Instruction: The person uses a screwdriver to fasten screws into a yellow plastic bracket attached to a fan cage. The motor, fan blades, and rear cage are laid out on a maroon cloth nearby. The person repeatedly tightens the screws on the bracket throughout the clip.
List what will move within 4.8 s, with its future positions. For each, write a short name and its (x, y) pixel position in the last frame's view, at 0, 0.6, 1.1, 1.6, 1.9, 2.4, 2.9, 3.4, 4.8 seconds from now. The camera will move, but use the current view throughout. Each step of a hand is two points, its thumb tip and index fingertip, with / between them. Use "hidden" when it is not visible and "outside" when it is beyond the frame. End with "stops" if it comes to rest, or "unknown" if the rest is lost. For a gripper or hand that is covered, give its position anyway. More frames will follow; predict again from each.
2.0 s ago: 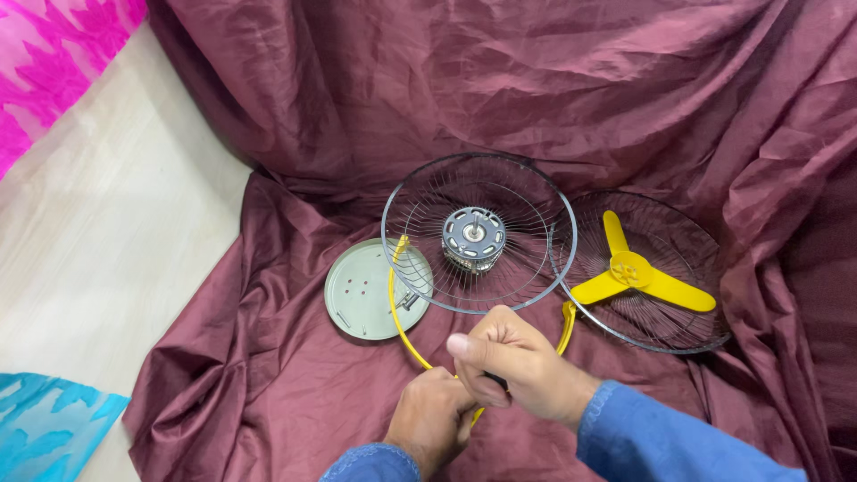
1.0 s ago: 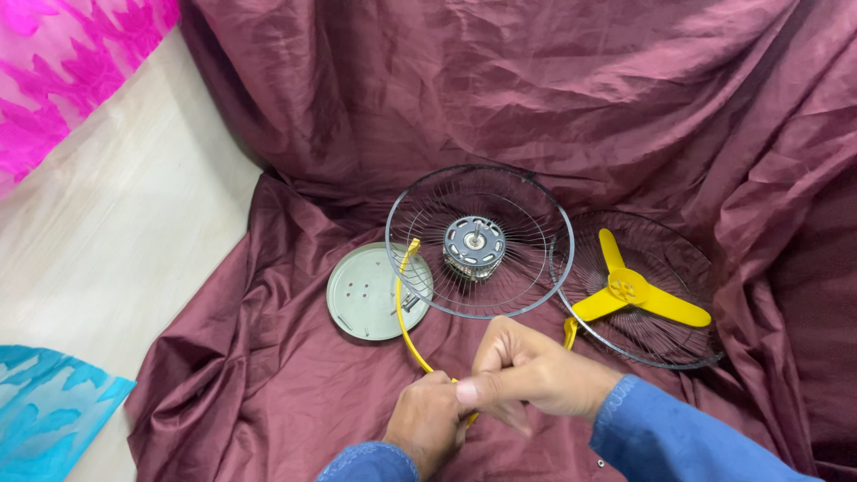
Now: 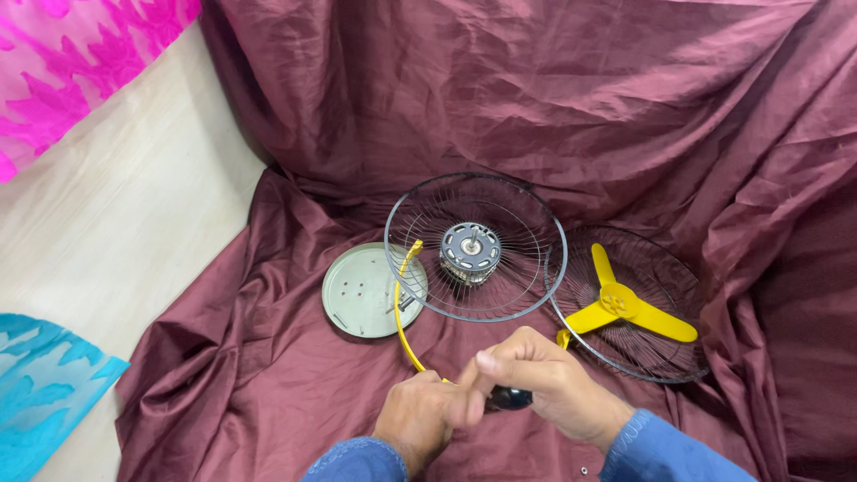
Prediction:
black-handled screwdriver: (506, 398) (498, 405) (492, 411) (502, 362) (507, 400) (484, 381) (488, 401) (487, 402) (502, 326)
yellow U-shaped plastic bracket: (420, 368) (463, 416) (452, 418) (466, 396) (462, 399) (462, 396) (416, 366) (428, 364) (471, 413)
right hand: (481, 357)/(470, 415) (475, 325)/(495, 386) (467, 368)/(485, 421) (513, 302)/(510, 360) (484, 372)/(505, 417) (466, 346)/(473, 394) (456, 374)/(486, 425) (488, 362)/(478, 411) (465, 324)/(463, 338)

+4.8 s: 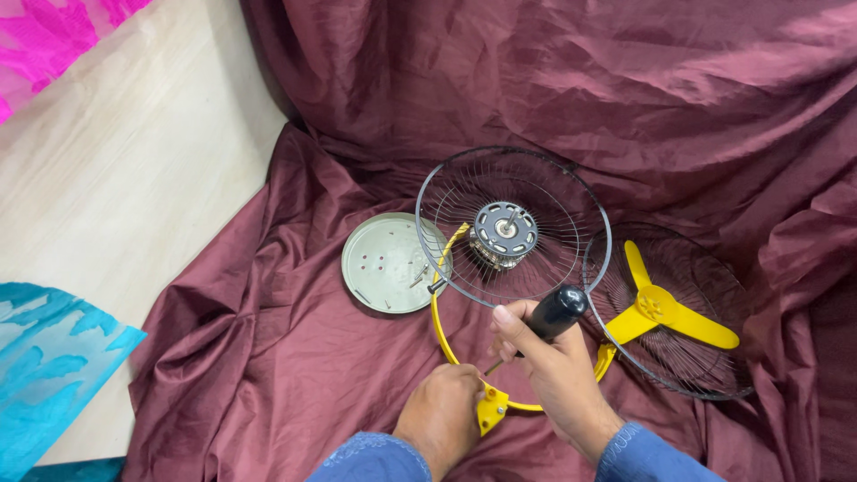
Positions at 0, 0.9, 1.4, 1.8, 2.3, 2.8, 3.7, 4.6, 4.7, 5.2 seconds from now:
black-handled screwdriver: (542, 323) (542, 343) (546, 334) (572, 325) (545, 330) (544, 328) (521, 316) (520, 318) (510, 309) (495, 315)
yellow U-shaped plastic bracket: (490, 406) (485, 393) (487, 379) (488, 380) (487, 381) (487, 381) (485, 380) stops
left hand: (474, 401)/(479, 394) (480, 377)/(473, 367) (475, 363)/(474, 358) (476, 368)/(475, 360) (477, 369)/(471, 363) (474, 366)/(470, 360) (473, 368)/(471, 359) (466, 374)/(473, 359) (468, 372)/(471, 362) (477, 373)/(467, 365)
right hand: (502, 317)/(496, 331) (497, 331)/(513, 365) (502, 317)/(515, 350) (535, 305)/(530, 340) (506, 314)/(509, 347) (505, 312)/(512, 347) (478, 318)/(496, 348) (474, 332)/(478, 336) (471, 335)/(479, 318) (476, 347)/(466, 291)

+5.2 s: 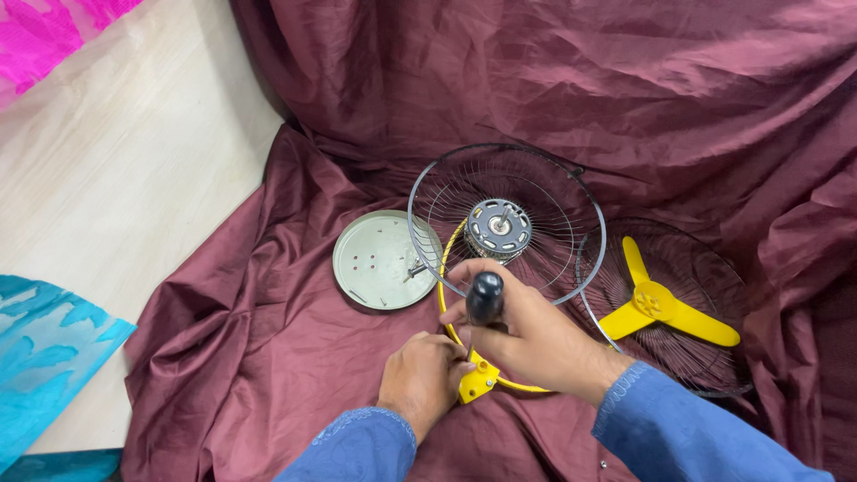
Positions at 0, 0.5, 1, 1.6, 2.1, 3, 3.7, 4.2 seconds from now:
black-handled screwdriver: (483, 304) (494, 296) (501, 297) (499, 298) (496, 297) (496, 306) (490, 299) (487, 302)
right hand: (465, 336)/(455, 281) (477, 324)/(473, 283) (482, 325)/(479, 288) (483, 326)/(478, 298) (481, 331)/(469, 298) (478, 349)/(462, 326) (472, 340)/(477, 315) (474, 344)/(474, 318)

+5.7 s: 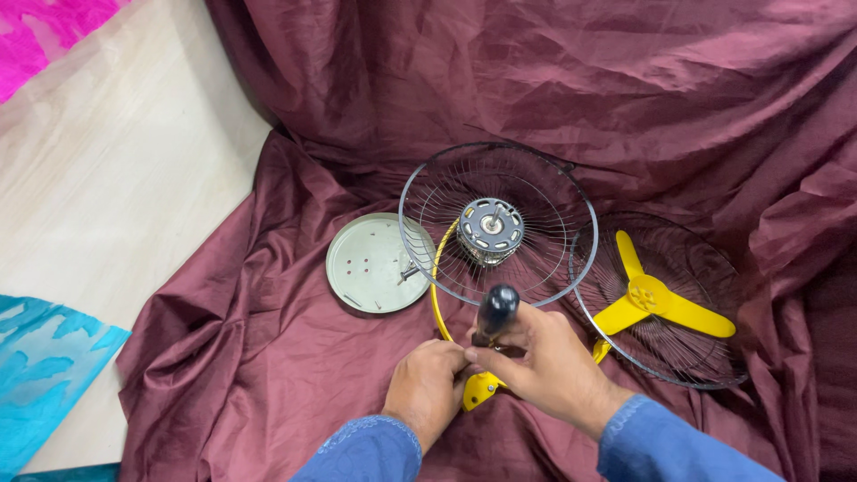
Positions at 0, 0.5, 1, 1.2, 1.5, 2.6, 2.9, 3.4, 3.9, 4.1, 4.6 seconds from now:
black-handled screwdriver: (494, 317) (499, 312) (505, 327) (511, 339) (525, 333) (504, 345) (506, 337) (503, 348) (499, 359) (515, 342) (512, 334)
yellow U-shaped plastic bracket: (479, 388) (484, 384) (486, 386) (487, 389) (484, 390) (484, 392) (486, 392) (489, 400) (488, 399) (490, 406) (484, 398)
left hand: (474, 371)/(470, 366) (479, 372)/(479, 366) (476, 372)/(478, 369) (483, 377)/(477, 374) (484, 374)/(478, 366) (483, 381)/(466, 381) (485, 382)/(477, 377) (470, 391)/(480, 389) (480, 386)/(486, 378) (477, 384)/(483, 366) (478, 383)/(481, 372)
right hand: (470, 357)/(477, 333) (456, 298)/(485, 351) (488, 274)/(484, 342) (477, 301)/(503, 349) (537, 283)/(514, 327) (482, 309)/(459, 323) (505, 285)/(484, 334) (472, 344)/(509, 380) (487, 309)/(485, 362) (495, 368)/(502, 405) (492, 281)/(495, 342)

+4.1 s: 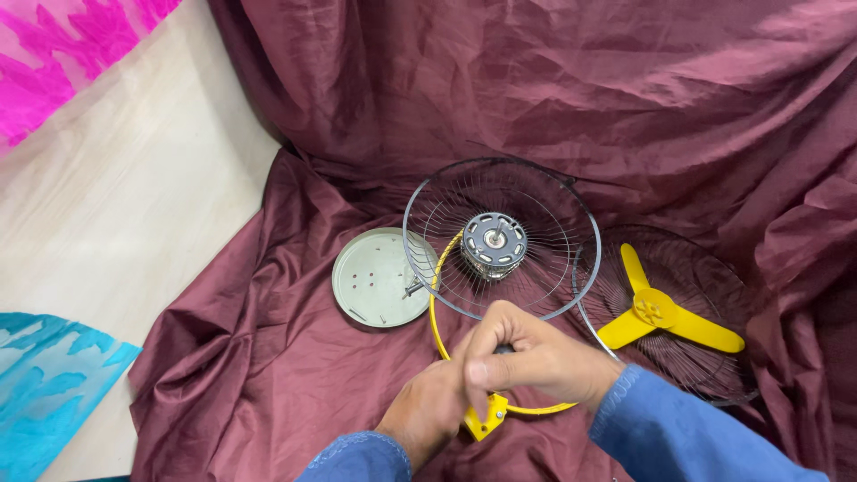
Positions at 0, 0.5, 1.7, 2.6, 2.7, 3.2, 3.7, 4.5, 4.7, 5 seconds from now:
black-handled screwdriver: (502, 351) (501, 343) (498, 353) (492, 403) (491, 410) (502, 361) hidden hidden hidden (517, 383)
left hand: (475, 392)/(480, 373) (476, 391)/(478, 380) (480, 396)/(479, 389) (482, 402)/(487, 395) (477, 415)/(474, 390) (487, 401)/(482, 397) (487, 398)/(491, 391) (490, 394)/(478, 396) (480, 395)/(478, 388) (475, 396)/(503, 393)
right hand: (479, 377)/(490, 414) (480, 289)/(485, 350) (518, 302)/(493, 354) (489, 311)/(490, 377) (458, 387)/(476, 443) (516, 301)/(491, 366) (474, 320)/(497, 366) (490, 295)/(491, 368) (483, 301)/(481, 372) (457, 379)/(516, 407)

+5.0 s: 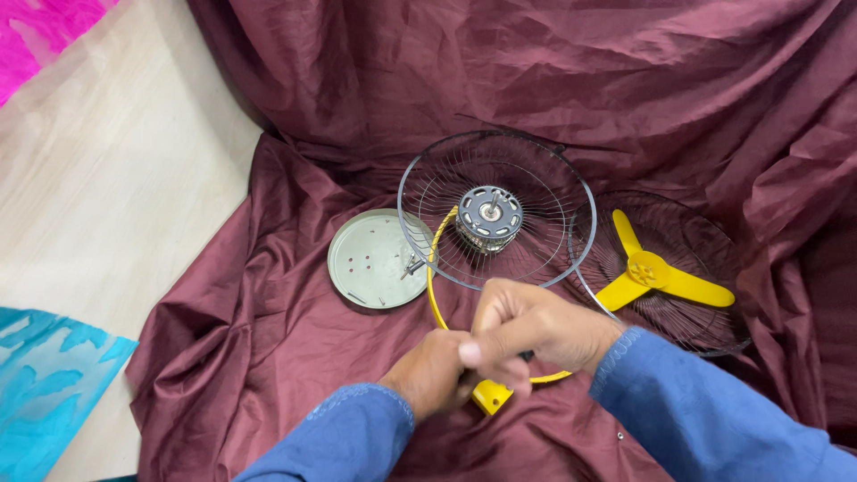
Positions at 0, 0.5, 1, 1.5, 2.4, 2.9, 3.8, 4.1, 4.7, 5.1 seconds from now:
black-handled screwdriver: (525, 355) (521, 338) (514, 344) (507, 351) (500, 341) (503, 324) (505, 332) hidden hidden hidden
yellow U-shaped plastic bracket: (491, 394) (506, 397) (506, 382) (496, 398) (495, 389) (499, 391) (504, 390) (496, 393) (492, 398) (505, 393)
left hand: (480, 375)/(508, 370) (517, 378)/(493, 359) (515, 356)/(523, 342) (502, 376)/(493, 350) (478, 379)/(472, 373) (491, 386)/(478, 374) (485, 382)/(482, 391) (489, 383)/(489, 374) (482, 385)/(473, 382) (480, 392)/(481, 393)
right hand: (466, 354)/(524, 379) (534, 266)/(515, 329) (473, 305)/(536, 340) (488, 272)/(502, 330) (510, 369)/(473, 323) (491, 345)/(487, 304) (479, 372)/(510, 388) (472, 313)/(515, 363) (473, 317)/(490, 376) (462, 379)/(510, 415)

